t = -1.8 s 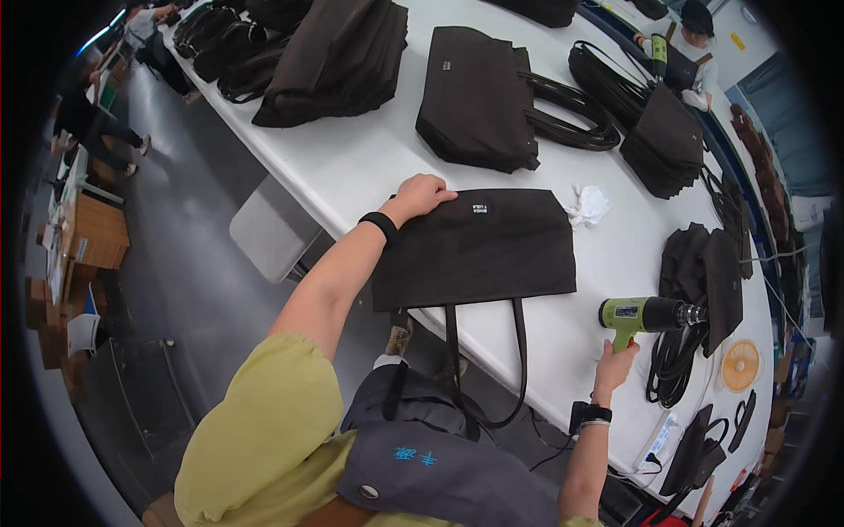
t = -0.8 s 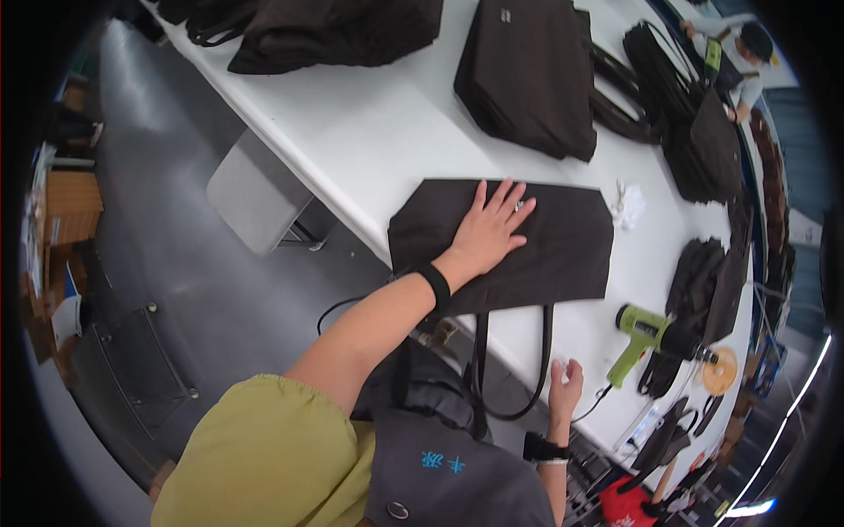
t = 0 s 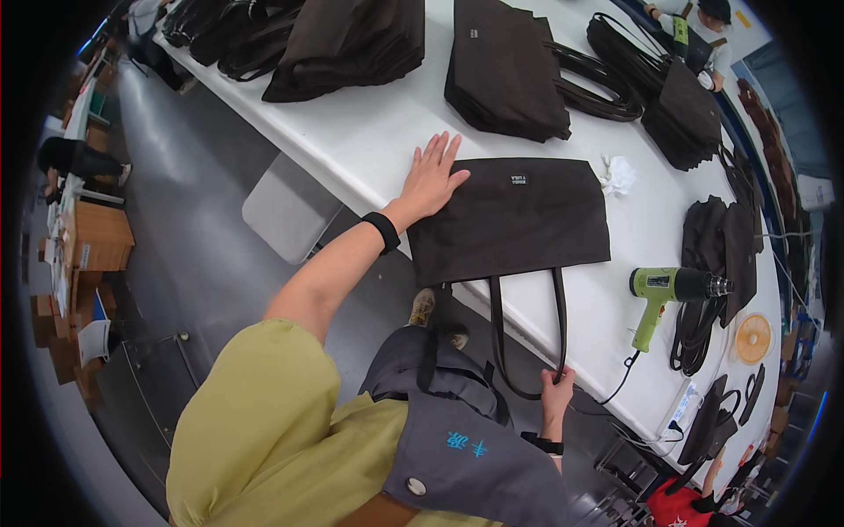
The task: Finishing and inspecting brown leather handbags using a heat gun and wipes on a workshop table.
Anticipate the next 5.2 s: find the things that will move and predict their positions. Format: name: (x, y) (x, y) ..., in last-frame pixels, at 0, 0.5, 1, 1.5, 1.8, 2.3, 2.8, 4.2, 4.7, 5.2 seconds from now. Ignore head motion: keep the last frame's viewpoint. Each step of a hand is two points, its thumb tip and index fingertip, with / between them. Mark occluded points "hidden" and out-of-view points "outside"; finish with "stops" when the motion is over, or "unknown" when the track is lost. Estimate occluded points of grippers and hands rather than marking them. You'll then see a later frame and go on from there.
white glove: (617, 175) (617, 175) (617, 175) (617, 175) (617, 175) (614, 165) (642, 190) (572, 469) (565, 472) (584, 468)
left hand: (466, 173)/(456, 137) (453, 170)/(445, 138) (449, 233)/(433, 199) (402, 216)/(375, 195) (497, 254)/(496, 233) (610, 177)/(612, 170) (639, 171)/(643, 179) (582, 445)/(578, 439) (564, 458)/(573, 448) (589, 437)/(587, 427)
right hand: (546, 369)/(560, 369) (538, 372)/(545, 369) (554, 392)/(561, 384) (574, 364)/(572, 357) (611, 366)/(596, 366) (515, 451)/(512, 445) (539, 446)/(539, 439) (581, 451)/(585, 446) (579, 451)/(571, 441) (601, 454)/(593, 448)

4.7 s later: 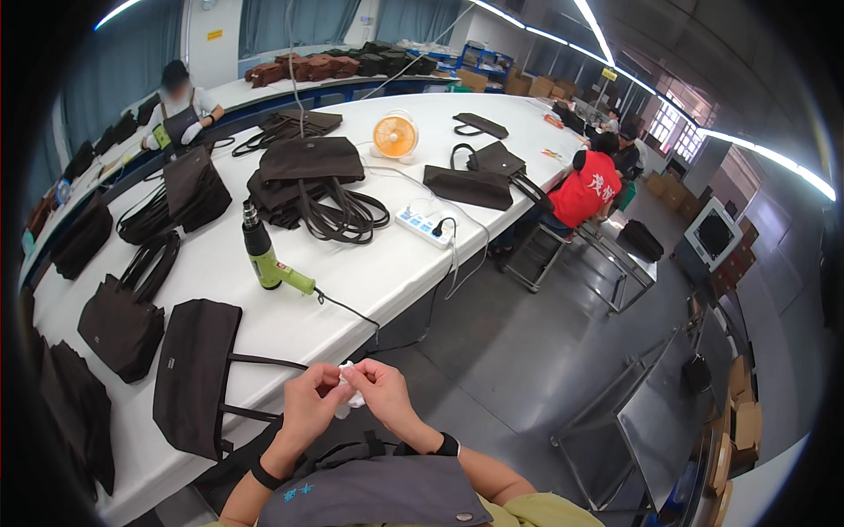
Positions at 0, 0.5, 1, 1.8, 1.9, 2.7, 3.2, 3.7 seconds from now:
white glove: (350, 390) (332, 374) (316, 388) (245, 427) (245, 432) (237, 463) (255, 464) (211, 433)
left hand: (348, 387)/(339, 377) (307, 367)/(305, 366) (319, 379)/(314, 376) (252, 410)/(249, 401) (244, 414)/(245, 405) (244, 430)/(223, 425) (252, 440)/(221, 414) (196, 391)/(187, 378)
right hand: (347, 370)/(344, 375) (348, 348)/(341, 357) (332, 352)/(332, 362) (279, 446)/(285, 445) (278, 458)/(282, 455) (284, 478)/(288, 474) (292, 487)/(294, 482) (293, 473)/(294, 470)

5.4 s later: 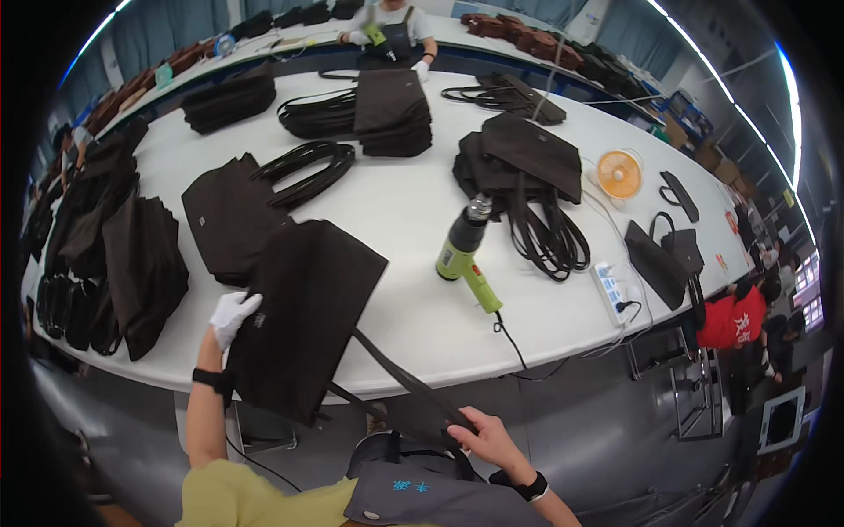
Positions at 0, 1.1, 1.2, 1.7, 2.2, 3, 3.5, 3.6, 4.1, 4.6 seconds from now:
dark brown tote bag with logo: (303, 316) (626, 414) (625, 400) (578, 386) (563, 380) (541, 371) (633, 280) (648, 261) (552, 184) (514, 178)
left hand: (261, 296)/(263, 304) (583, 434)/(589, 405) (583, 429)/(584, 398) (564, 445)/(551, 428) (576, 453)/(570, 445) (552, 435)/(527, 435) (629, 307)/(619, 288) (645, 273)/(632, 253) (568, 155)/(548, 144) (520, 147)/(512, 142)
right hand: (450, 430)/(451, 422) (667, 318)/(660, 319) (651, 289)/(644, 292) (545, 195)/(542, 201) (495, 184)/(504, 191) (496, 174)/(503, 175) (519, 209)/(521, 219) (547, 206)/(543, 219) (630, 249)/(623, 253) (604, 248)/(599, 250)

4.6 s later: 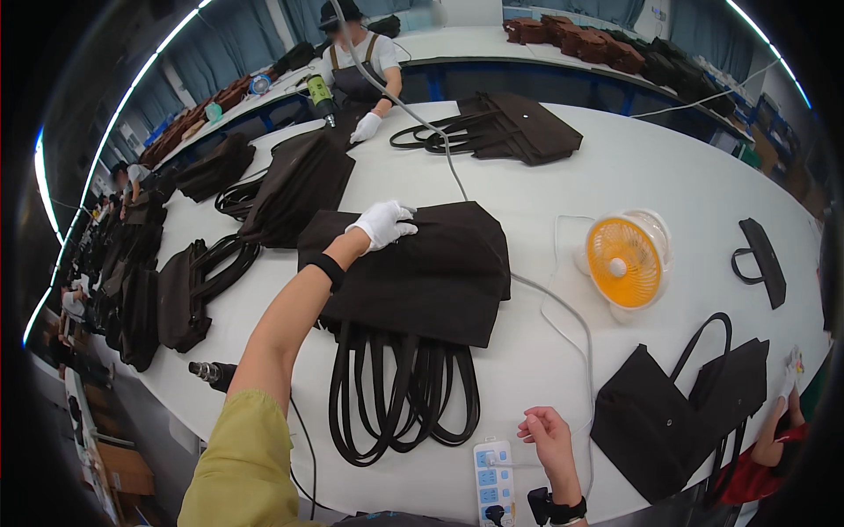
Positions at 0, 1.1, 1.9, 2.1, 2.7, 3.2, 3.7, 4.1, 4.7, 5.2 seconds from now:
dark brown tote bag with logo: (411, 279) (406, 281) (422, 258) (421, 248) (425, 248) (409, 232) stops
dark brown tote bag with snap button: (655, 424) (655, 424) (655, 424) (655, 424) (655, 424) (655, 424) (643, 432) stops
left hand: (417, 232)/(414, 222) (431, 251)/(419, 223) (431, 210)/(428, 209) (424, 185)/(426, 174) (448, 225)/(450, 192) (510, 357)/(526, 326) (591, 465)/(619, 444) (587, 465)/(616, 442) (590, 474)/(621, 456) (628, 401)/(645, 379)
right hand: (532, 416)/(527, 413) (514, 418)/(513, 415) (513, 418)/(512, 415) (511, 418)/(510, 415) (585, 446)/(579, 445) (671, 463)/(698, 450) (616, 501)/(631, 482) (624, 496)/(652, 482) (623, 494)/(644, 476) (626, 490)/(648, 475)

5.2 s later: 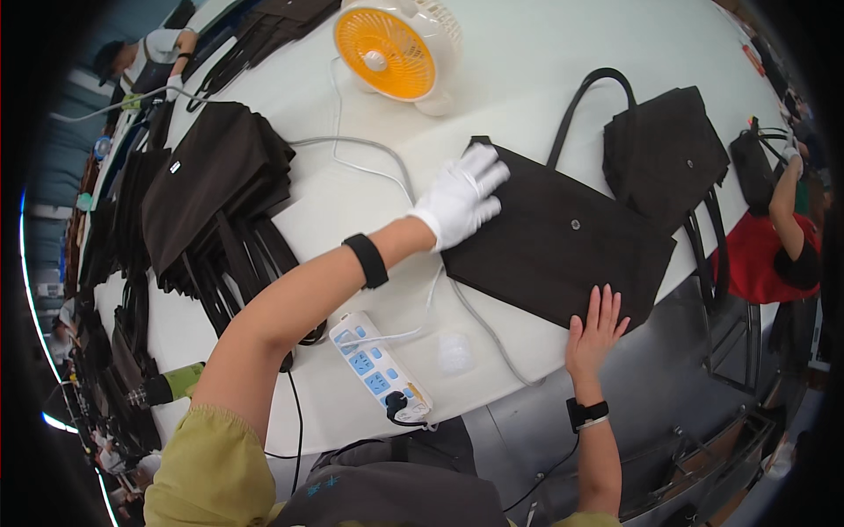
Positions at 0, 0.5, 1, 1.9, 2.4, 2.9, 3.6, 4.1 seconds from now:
dark brown tote bag with snap button: (557, 241) (552, 246) (548, 233) (674, 433) outside outside (187, 428) (208, 373)
left hand: (494, 204)/(502, 168) (508, 183)/(515, 151) (497, 276)/(526, 265) unknown

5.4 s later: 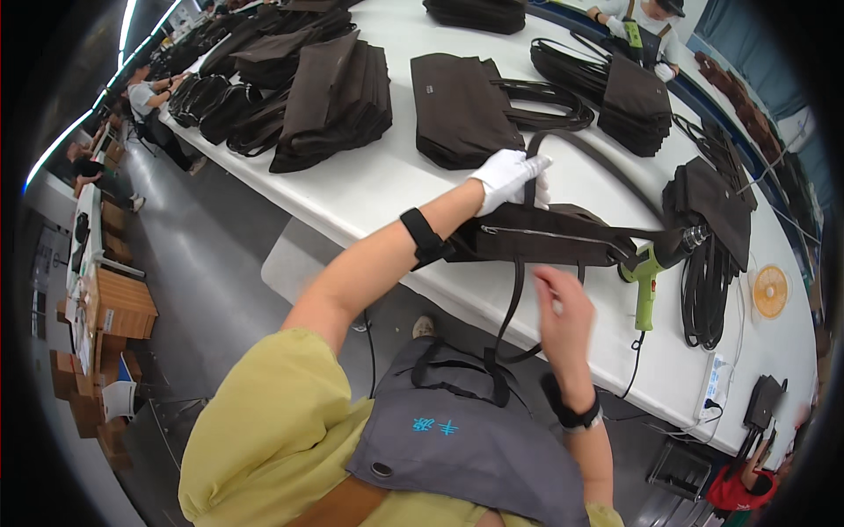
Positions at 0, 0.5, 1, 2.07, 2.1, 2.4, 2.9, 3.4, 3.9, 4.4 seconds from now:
dark brown tote bag with snap button: (541, 237) (535, 243) (514, 227) (495, 188) (499, 191) (521, 268) (520, 239) (502, 257) (494, 274) (504, 280)
left hand: (548, 160)/(546, 184) (521, 166)/(522, 197) (500, 160)/(505, 182) (479, 200)/(491, 192) (490, 215)/(502, 208) (434, 378)/(448, 369) (448, 381)/(450, 377) (467, 291)/(472, 272) (446, 281)/(455, 268) (434, 295)/(444, 285)
right hand: (546, 280)/(545, 271) (481, 249)/(495, 240) (462, 242)/(472, 243) (539, 260)/(555, 263) (517, 261)/(536, 258) (546, 290)/(563, 285) (531, 258)/(547, 253) (513, 277)/(529, 270) (537, 293)/(552, 288) (537, 320)/(554, 314)

